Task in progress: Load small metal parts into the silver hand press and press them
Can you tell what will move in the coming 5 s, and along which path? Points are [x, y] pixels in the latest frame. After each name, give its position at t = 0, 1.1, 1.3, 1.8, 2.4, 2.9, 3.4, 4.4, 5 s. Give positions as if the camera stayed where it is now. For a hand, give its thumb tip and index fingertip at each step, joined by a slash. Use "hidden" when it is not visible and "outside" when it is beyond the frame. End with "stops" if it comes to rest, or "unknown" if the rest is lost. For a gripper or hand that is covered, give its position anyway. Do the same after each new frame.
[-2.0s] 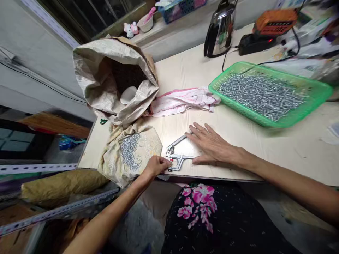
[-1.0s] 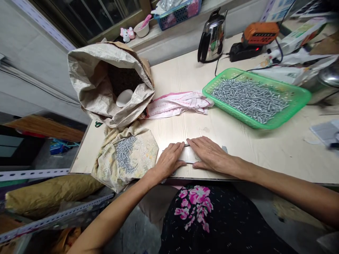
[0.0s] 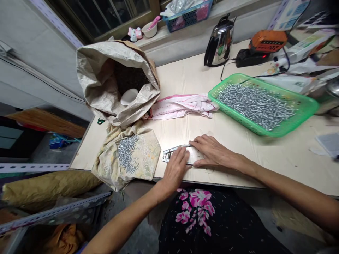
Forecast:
silver hand press pliers: [175, 152] [175, 156] [173, 157] [169, 166] [172, 161] [173, 163] [173, 161] [173, 162] [176, 160]
left hand: [191, 165]/[191, 153] [136, 160]/[138, 162] [136, 160]/[137, 165] [160, 183]/[163, 181] [159, 166]/[159, 166] [165, 169]/[162, 171] [166, 167]/[164, 170] [166, 170]/[161, 177] [180, 171]/[178, 156]
right hand: [193, 162]/[190, 147] [162, 168]/[167, 168] [162, 171]/[166, 171] [157, 158]/[157, 158] [192, 166]/[195, 165] [192, 167]/[192, 174] [192, 165]/[192, 171] [189, 166]/[183, 147] [190, 166]/[187, 158]

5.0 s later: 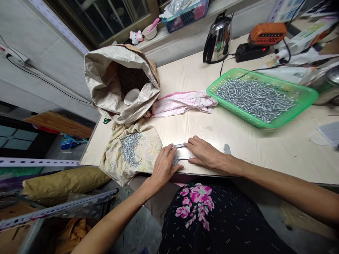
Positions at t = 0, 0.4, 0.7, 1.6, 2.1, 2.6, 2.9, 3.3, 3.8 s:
silver hand press pliers: [177, 155] [185, 153] [187, 152] [174, 153] [179, 146] stops
left hand: [180, 164]/[178, 150] [188, 161]/[189, 146] [190, 157]/[186, 153] [204, 174]/[200, 161] [175, 156]/[177, 154] [166, 149]/[166, 151] [199, 107]/[201, 98] [152, 110]/[152, 111] [140, 146]/[141, 150]
right hand: [190, 159]/[187, 152] [193, 162]/[188, 151] [192, 155]/[192, 153] [187, 133]/[191, 135] [192, 128]/[195, 130] [199, 129]/[200, 132] [198, 129]/[198, 131] [200, 130]/[200, 132] [200, 130]/[200, 133]

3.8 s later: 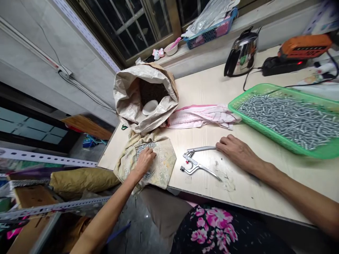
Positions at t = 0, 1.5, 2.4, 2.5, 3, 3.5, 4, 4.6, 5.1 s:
silver hand press pliers: [194, 163] [192, 175] [193, 177] [194, 177] [205, 167] [197, 164] [190, 172] [188, 174] [192, 170]
left hand: [154, 156]/[155, 160] [184, 179]/[181, 182] [184, 179]/[179, 184] [186, 179]/[184, 177] [208, 173]/[208, 165] [209, 177]/[211, 165] [226, 202]/[224, 182] [151, 169]/[153, 171] [178, 171]/[178, 172]
right hand: [220, 147]/[219, 150] [216, 160]/[216, 161] [210, 184]/[212, 168] [210, 184]/[211, 170] [213, 172]/[211, 169] [214, 168]/[213, 161] [196, 162]/[193, 161] [196, 141]/[194, 141] [204, 180]/[206, 178]

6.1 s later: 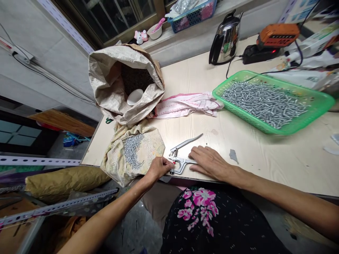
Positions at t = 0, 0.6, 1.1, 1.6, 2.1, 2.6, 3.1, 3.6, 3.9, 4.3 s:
silver hand press pliers: [181, 159] [182, 161] [190, 158] [192, 153] [178, 156] [179, 157] stops
left hand: [175, 165]/[171, 171] [173, 166]/[169, 171] [192, 166]/[194, 148] [194, 156]/[193, 153] [207, 177]/[205, 161] [154, 171]/[157, 168] [141, 161]/[142, 164] [166, 161]/[167, 162] [169, 163]/[169, 166] [171, 166]/[169, 170]
right hand: [190, 165]/[191, 159] [194, 164]/[189, 146] [199, 167]/[198, 153] [198, 153]/[198, 154] [193, 135]/[193, 134] unknown

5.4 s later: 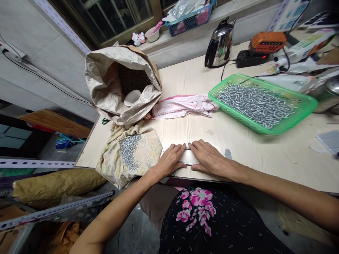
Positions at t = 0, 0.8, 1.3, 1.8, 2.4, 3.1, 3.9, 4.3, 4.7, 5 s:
silver hand press pliers: [183, 156] [173, 158] [176, 160] [170, 165] [177, 159] [175, 161] [176, 161] [176, 160] [186, 158] [188, 155]
left hand: [188, 164]/[189, 146] [199, 178]/[200, 163] [205, 191]/[200, 178] [139, 166]/[140, 168] [155, 163]/[155, 163] [167, 167]/[166, 171] [170, 168]/[165, 172] [173, 165]/[171, 163] [191, 165]/[192, 150] [193, 158]/[189, 158]
right hand: [191, 163]/[188, 153] [193, 141]/[194, 143] [168, 169]/[170, 170] [193, 115]/[193, 114] [185, 168]/[187, 166] [187, 164]/[187, 167] [189, 168]/[184, 142] [189, 163]/[182, 150] [194, 166]/[191, 153] [192, 157]/[194, 159]

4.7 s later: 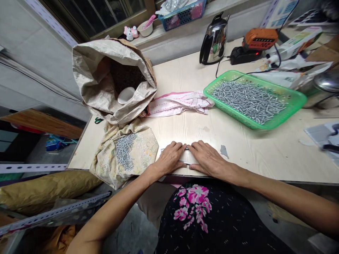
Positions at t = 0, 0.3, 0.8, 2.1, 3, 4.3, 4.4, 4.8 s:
silver hand press pliers: [183, 156] [184, 153] [171, 156] [174, 160] stops
left hand: [188, 163]/[188, 148] [189, 156]/[185, 156] [194, 172]/[194, 158] [134, 162]/[135, 163] [156, 163]/[157, 165] [166, 166]/[162, 172] [167, 166]/[162, 172] [169, 164]/[167, 164]
right hand: [190, 164]/[187, 151] [189, 155]/[190, 157] [192, 143]/[192, 143] [212, 117]/[209, 107] [183, 161]/[182, 167] [188, 164]/[179, 142] [189, 163]/[179, 143] [189, 161]/[179, 147]

